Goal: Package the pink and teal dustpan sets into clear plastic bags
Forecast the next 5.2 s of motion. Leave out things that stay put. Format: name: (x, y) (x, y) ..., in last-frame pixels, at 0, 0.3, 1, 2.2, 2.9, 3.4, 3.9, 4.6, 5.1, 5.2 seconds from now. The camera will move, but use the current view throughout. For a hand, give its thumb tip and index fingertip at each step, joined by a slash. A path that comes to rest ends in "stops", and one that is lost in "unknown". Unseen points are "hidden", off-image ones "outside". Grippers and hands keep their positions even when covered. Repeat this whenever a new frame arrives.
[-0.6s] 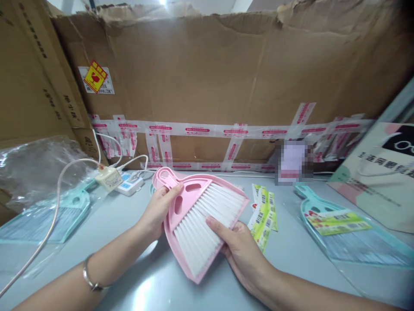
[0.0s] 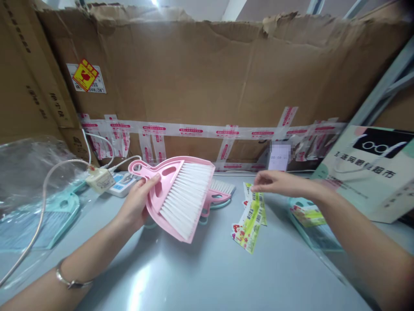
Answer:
pink dustpan and brush set: (178, 196) (179, 200) (193, 217) (191, 202) (204, 192) (207, 190) (227, 177) (213, 185) (206, 197) (207, 197)
green and yellow label card: (250, 225) (250, 226) (214, 227) (208, 199) (220, 188) (222, 184) (269, 163) (238, 178) (223, 188) (223, 192)
clear plastic bag: hidden hidden hidden hidden hidden (30, 165) (84, 176) (172, 193) (175, 224) (177, 221)
left hand: (163, 178)/(163, 176) (165, 180)/(165, 179) (183, 191)/(182, 193) (182, 195)/(176, 202) (125, 172)/(129, 170) (6, 141)/(3, 147) unknown
right hand: (247, 192)/(254, 189) (256, 219)/(259, 206) (209, 197)/(210, 193) (204, 201)/(200, 193) (213, 194)/(209, 187) (217, 190)/(215, 185) (246, 171)/(241, 167) (226, 183)/(225, 179) (217, 194)/(214, 188) (217, 195)/(214, 188)

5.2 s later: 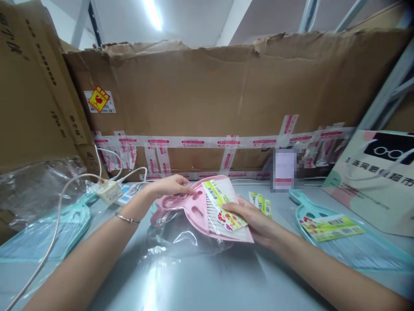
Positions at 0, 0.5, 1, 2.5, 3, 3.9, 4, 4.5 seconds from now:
pink dustpan and brush set: (210, 209) (213, 221) (204, 225) (213, 213) (209, 208) (204, 208) (204, 207) (201, 201)
green and yellow label card: (223, 206) (229, 211) (224, 222) (214, 213) (207, 205) (205, 209) (205, 208) (203, 201)
clear plastic bag: (181, 233) (187, 239) (185, 227) (208, 194) (208, 196) (204, 203) (204, 202) (201, 197)
left hand: (198, 194)/(190, 197) (203, 187)/(200, 192) (209, 177)/(211, 176) (199, 211)/(199, 212) (192, 206)/(195, 199) (190, 210)/(188, 207) (191, 209)/(189, 208) (188, 211)/(187, 207)
right hand: (219, 207)/(217, 199) (221, 203)/(220, 206) (217, 207)/(216, 213) (226, 205)/(216, 192) (221, 208)/(216, 196) (218, 218)/(209, 203) (218, 215)/(212, 205) (222, 211)/(215, 199)

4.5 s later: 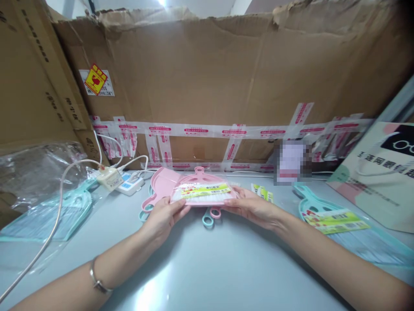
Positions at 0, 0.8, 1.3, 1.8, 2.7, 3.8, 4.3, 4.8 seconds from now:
pink dustpan and brush set: (202, 190) (206, 188) (212, 187) (202, 186) (204, 180) (356, 213) (355, 217) (354, 223)
green and yellow label card: (204, 190) (208, 187) (212, 186) (204, 186) (208, 188) (374, 221) (376, 228) (380, 239)
clear plastic bag: (202, 187) (206, 186) (212, 185) (202, 184) (206, 180) (360, 212) (359, 216) (358, 221)
left hand: (188, 200)/(188, 196) (179, 186)/(182, 204) (189, 203)/(192, 203) (184, 191)/(180, 201) (183, 192)/(173, 177) (187, 193)/(190, 185) (172, 176)/(173, 171) unknown
right hand: (223, 201)/(217, 189) (234, 187)/(241, 175) (235, 191)/(238, 171) (223, 187)/(224, 190) (223, 191)/(222, 184) (400, 227)/(403, 231) unknown

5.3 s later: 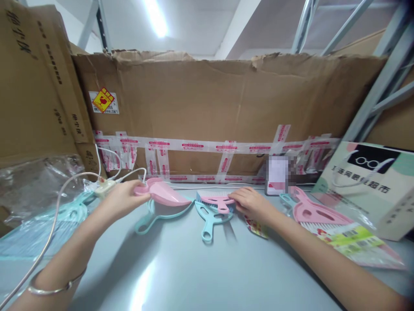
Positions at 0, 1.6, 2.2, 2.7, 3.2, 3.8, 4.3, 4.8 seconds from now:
pink dustpan: (163, 194) (199, 192) (202, 226) (198, 239) (198, 240) (197, 234) (180, 211) (182, 214)
pink brush with white bristles: (217, 200) (198, 192) (199, 223) (194, 234) (195, 234) (195, 229) (177, 209) (180, 213)
green and yellow label card: (256, 227) (256, 227) (256, 227) (256, 227) (256, 227) (256, 227) (257, 217) (257, 205)
left hand: (151, 194)/(146, 193) (167, 190)/(166, 181) (189, 197)/(192, 204) (187, 199)/(190, 209) (184, 197)/(190, 204) (183, 199)/(182, 205) (165, 192)/(168, 192) (169, 194)/(171, 194)
right hand: (236, 203)/(228, 201) (215, 173)/(209, 176) (210, 216)/(206, 211) (205, 233)/(205, 220) (206, 239)/(206, 224) (207, 228)/(204, 217) (256, 205)/(260, 199) (260, 193)/(261, 187)

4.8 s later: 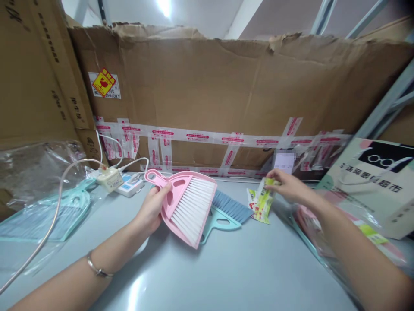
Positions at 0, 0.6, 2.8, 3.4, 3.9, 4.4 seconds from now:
pink dustpan: (186, 205) (190, 209) (221, 209) (224, 206) (231, 200) (221, 214)
pink brush with white bristles: (185, 203) (188, 209) (222, 207) (225, 204) (232, 199) (222, 210)
green and yellow label card: (262, 199) (187, 210) (228, 205) (233, 202) (242, 197) (229, 208)
clear plastic bag: (41, 171) (41, 171) (17, 181) (4, 98) (158, 179) (181, 204)
left hand: (173, 185)/(174, 184) (182, 184)/(182, 186) (42, 180)/outside (33, 120)/(24, 111) (134, 172)/(131, 172) (165, 194)/(172, 190)
right hand: (264, 187)/(266, 181) (192, 186)/(195, 179) (224, 208)/(222, 199) (228, 204)/(226, 195) (235, 198)/(231, 193) (226, 210)/(222, 206)

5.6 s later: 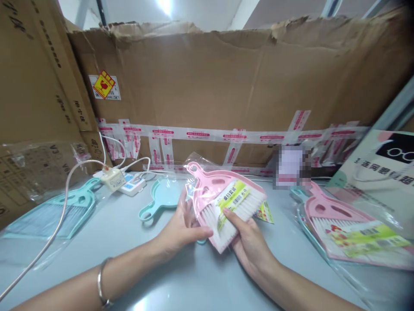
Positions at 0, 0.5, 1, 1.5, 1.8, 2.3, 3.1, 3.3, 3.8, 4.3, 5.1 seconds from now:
pink dustpan: (223, 204) (223, 203) (206, 197) (205, 199) (205, 199) (203, 202) (204, 197) (207, 190) (209, 197) (208, 197) (202, 197)
pink brush with white bristles: (221, 200) (221, 199) (205, 194) (204, 195) (205, 197) (201, 199) (203, 195) (206, 189) (207, 195) (207, 195) (201, 195)
green and yellow label card: (228, 205) (226, 212) (208, 204) (204, 203) (203, 202) (202, 201) (205, 195) (209, 189) (209, 190) (205, 190) (203, 193)
clear plastic bag: (212, 195) (216, 194) (195, 185) (201, 187) (203, 188) (202, 192) (204, 195) (207, 190) (209, 196) (208, 196) (202, 195)
left hand: (211, 230)/(190, 181) (210, 217)/(188, 190) (190, 197)/(183, 181) (196, 206)/(194, 195) (193, 205)/(194, 197) (193, 204)/(193, 197) (187, 192)/(177, 187) (183, 219)/(180, 175) (185, 215)/(191, 202) (182, 210)/(191, 209) (185, 204)/(183, 191)
right hand: (225, 207)/(224, 197) (221, 210)/(225, 197) (227, 201)/(224, 195) (225, 203)/(224, 203) (231, 207)/(233, 188) (224, 209)/(221, 204) (226, 201)/(223, 211) (235, 195)/(227, 198) (236, 223)/(238, 223) (226, 217)/(228, 191) (226, 201)/(225, 208)

